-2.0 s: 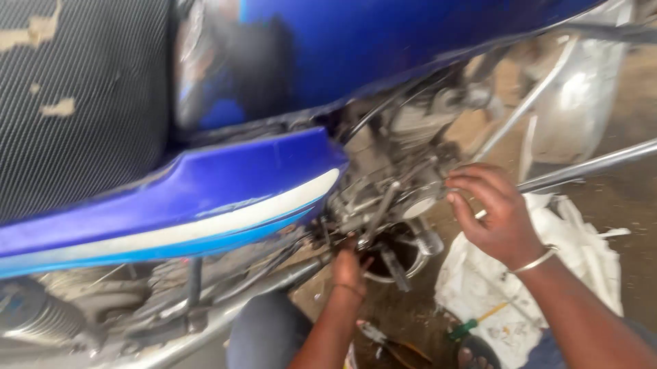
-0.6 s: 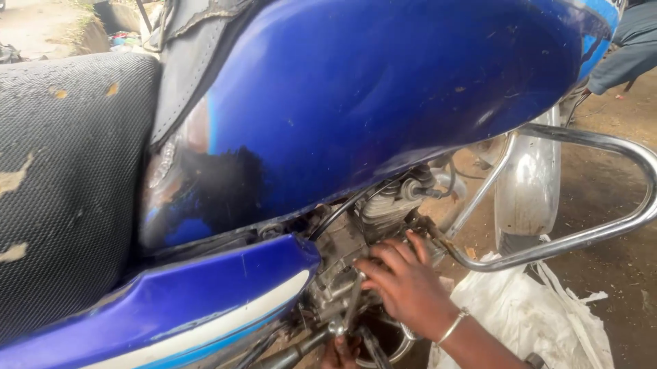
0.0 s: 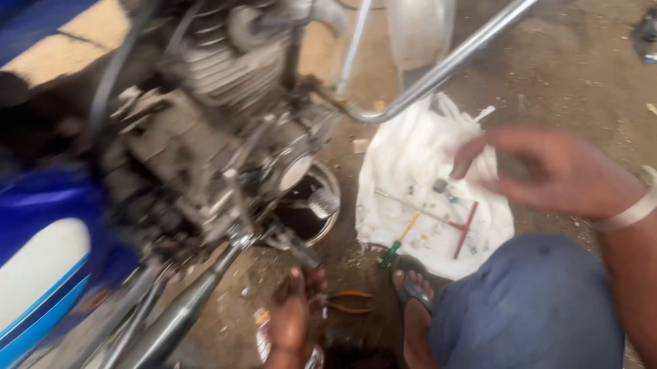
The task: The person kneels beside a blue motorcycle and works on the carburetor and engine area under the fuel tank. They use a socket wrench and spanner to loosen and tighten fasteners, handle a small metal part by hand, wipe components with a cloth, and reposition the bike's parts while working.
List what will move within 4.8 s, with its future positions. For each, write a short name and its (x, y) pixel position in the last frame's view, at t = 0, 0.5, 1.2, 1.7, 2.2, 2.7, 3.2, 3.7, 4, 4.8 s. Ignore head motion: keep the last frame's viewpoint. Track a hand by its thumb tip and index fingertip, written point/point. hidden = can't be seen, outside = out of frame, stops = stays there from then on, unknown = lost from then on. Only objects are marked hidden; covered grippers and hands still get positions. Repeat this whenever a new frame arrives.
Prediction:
small metal bolt: (412, 190) (430, 175) (439, 179) outside outside (298, 349) (308, 324) (316, 301) (322, 287) (338, 258)
right hand: (470, 180)/(451, 166) (430, 190)/(431, 181) (452, 189)/(444, 179) outside outside/(415, 350) outside (323, 225)/(334, 222) (320, 268)/(316, 271) (347, 313)/(351, 316) (351, 293)/(351, 284)

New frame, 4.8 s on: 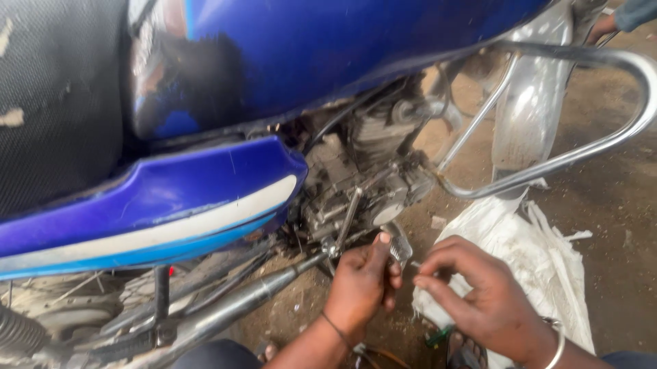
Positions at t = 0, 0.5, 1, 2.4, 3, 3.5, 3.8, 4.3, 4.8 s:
small metal bolt: (416, 265) (439, 168) (430, 152) hidden hidden hidden hidden hidden hidden
left hand: (384, 237)/(392, 274) (407, 125)/(415, 127) (401, 94)/(407, 94) (403, 90)/(409, 84) (406, 95)/(411, 86) (411, 90)/(414, 87) (408, 92)/(413, 87) (422, 91)/(434, 85) (416, 93)/(428, 96)
right hand: (420, 287)/(423, 281) (453, 198)/(446, 183) (441, 166)/(437, 150) (415, 76)/(406, 76) (412, 68)/(406, 73) (414, 77)/(408, 75) (413, 77)/(409, 73) (426, 81)/(417, 67) (430, 79)/(421, 76)

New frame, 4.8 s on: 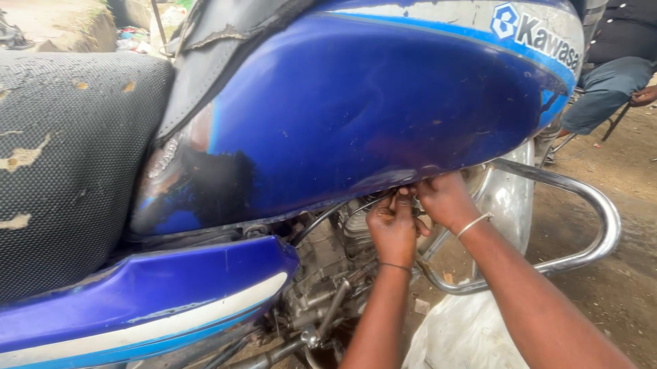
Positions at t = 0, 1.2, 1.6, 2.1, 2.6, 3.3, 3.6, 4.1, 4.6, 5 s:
right hand: (417, 177)/(409, 173) (406, 190)/(403, 194) (408, 186)/(398, 177) (403, 187)/(399, 180) (407, 187)/(405, 174) (407, 183)/(408, 180) (407, 177)/(407, 167) (403, 174)/(401, 169) (407, 175)/(401, 168) (411, 178)/(405, 168)

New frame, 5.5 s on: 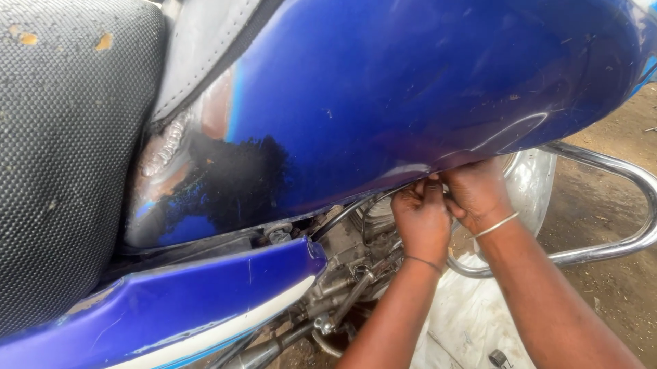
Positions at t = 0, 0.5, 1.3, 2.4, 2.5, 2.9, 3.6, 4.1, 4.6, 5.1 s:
left hand: (437, 179)/(445, 185) (426, 167)/(439, 179) (432, 179)/(432, 166) (407, 185)/(397, 175) (398, 190)/(388, 176) (387, 183)/(379, 173) (392, 183)/(371, 174) (395, 176)/(379, 170) (395, 179)/(384, 170) (395, 180)/(384, 172)
right hand: (428, 162)/(428, 152) (429, 150)/(427, 146) (424, 161)/(419, 156) (415, 146)/(412, 137) (410, 145)/(409, 136) (410, 149)/(406, 141) (404, 144)/(409, 138) (416, 150)/(413, 140) (408, 147)/(410, 136) (407, 145)/(417, 136)

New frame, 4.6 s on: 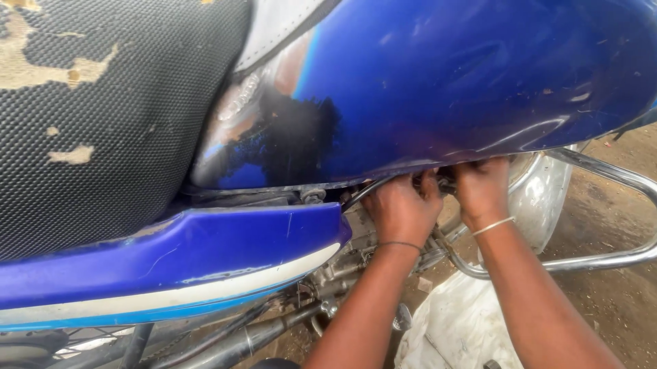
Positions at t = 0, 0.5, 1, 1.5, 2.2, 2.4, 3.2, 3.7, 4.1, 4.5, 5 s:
left hand: (431, 176)/(420, 167) (431, 177)/(419, 169) (431, 176)/(414, 167) (431, 173)/(419, 165) (431, 173)/(418, 166) (433, 175)/(420, 166) (436, 174)/(412, 162) (436, 174)/(411, 167) (440, 164)/(418, 175) stops
right hand: (447, 147)/(450, 137) (444, 146)/(455, 139) (446, 148)/(453, 133) (438, 151)/(446, 142) (446, 152)/(447, 140) (447, 147)/(454, 132) (449, 146)/(459, 129) (454, 148)/(459, 133) (454, 148)/(459, 134) (458, 152)/(459, 136) (452, 146)/(466, 134)

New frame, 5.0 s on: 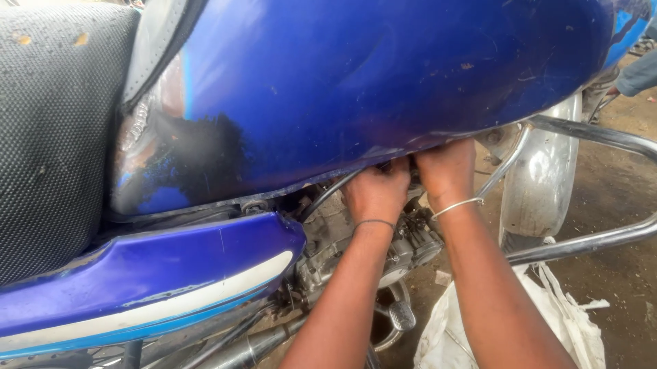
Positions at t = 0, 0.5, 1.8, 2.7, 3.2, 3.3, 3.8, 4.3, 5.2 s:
left hand: (404, 153)/(384, 157) (405, 152)/(384, 161) (402, 151)/(384, 158) (401, 157)/(381, 160) (406, 159)/(391, 162) (399, 165)/(386, 160) (390, 176)/(389, 154) (391, 180)/(395, 157) (392, 180)/(406, 151)

